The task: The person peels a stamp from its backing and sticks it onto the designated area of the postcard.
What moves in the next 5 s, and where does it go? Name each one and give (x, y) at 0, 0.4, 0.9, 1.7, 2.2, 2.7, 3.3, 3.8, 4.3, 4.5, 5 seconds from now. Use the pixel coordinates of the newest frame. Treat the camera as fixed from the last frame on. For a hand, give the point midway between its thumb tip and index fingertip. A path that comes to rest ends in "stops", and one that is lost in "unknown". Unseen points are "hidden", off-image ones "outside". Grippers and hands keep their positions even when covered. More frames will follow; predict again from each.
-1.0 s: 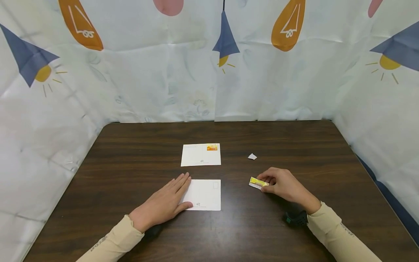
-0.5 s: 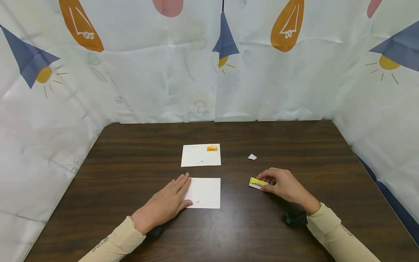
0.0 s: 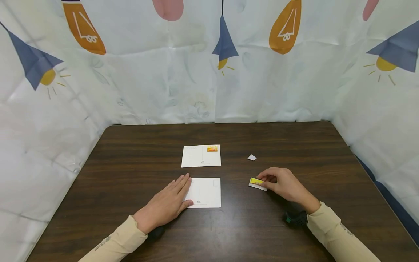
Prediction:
yellow and white stamp: (259, 184) (257, 182) (254, 177) (248, 171) (244, 176) (242, 180) (243, 182) (242, 179) (240, 178) (239, 178) (240, 175)
left hand: (184, 194) (183, 194) (185, 192) (202, 177) (218, 175) (225, 180) (226, 183) (225, 181) (227, 182) (227, 182) (227, 177)
right hand: (255, 185) (255, 183) (251, 178) (245, 170) (241, 174) (239, 178) (238, 180) (245, 171) (244, 179) (244, 179) (244, 175)

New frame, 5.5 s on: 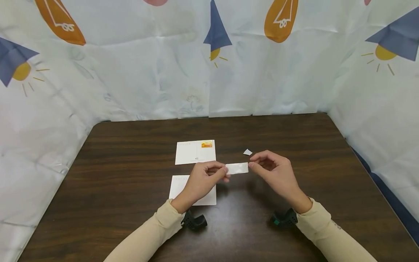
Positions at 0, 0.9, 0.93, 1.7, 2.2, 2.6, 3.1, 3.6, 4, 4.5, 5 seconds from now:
white stamp backing paper: (238, 168) (237, 166) (237, 166) (236, 166) (237, 166) (237, 165) (237, 166) (240, 166) (243, 165) (248, 164) (255, 161)
right hand: (244, 165) (232, 174) (232, 174) (233, 173) (235, 172) (232, 174) (234, 173) (239, 171) (243, 168) (250, 164) (257, 161)

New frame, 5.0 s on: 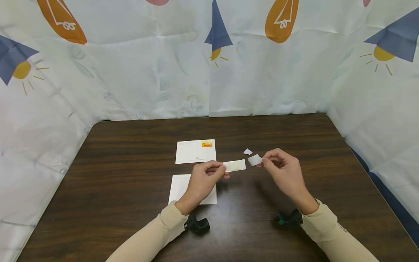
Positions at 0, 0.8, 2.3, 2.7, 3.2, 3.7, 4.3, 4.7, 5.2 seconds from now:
yellow and white stamp: (234, 166) (231, 166) (232, 167) (233, 169) (235, 171) (235, 174) stops
white stamp backing paper: (255, 160) (256, 164) (259, 174) stops
left hand: (221, 169) (218, 169) (218, 170) (219, 171) (221, 174) (221, 176) (223, 179) (220, 177) (205, 178)
right hand: (257, 161) (258, 165) (265, 171) (257, 172) (246, 179) (240, 183) (241, 185) stops

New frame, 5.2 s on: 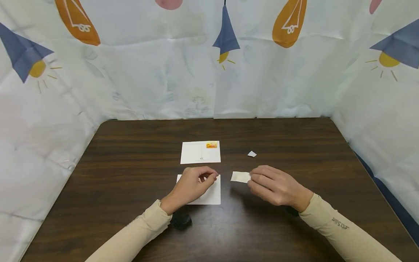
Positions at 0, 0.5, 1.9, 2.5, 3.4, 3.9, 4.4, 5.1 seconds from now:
yellow and white stamp: (242, 177) (238, 176) (223, 168) (217, 172) (210, 179) stops
left hand: (210, 178) (193, 182) (179, 191) (179, 194) unknown
right hand: (243, 186) (239, 180) (226, 169) (218, 173) (210, 178) stops

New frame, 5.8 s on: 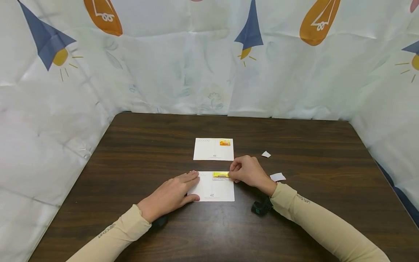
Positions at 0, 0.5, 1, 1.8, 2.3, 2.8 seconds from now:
right hand: (225, 176) (221, 172) (214, 175) (215, 175) (222, 175) unknown

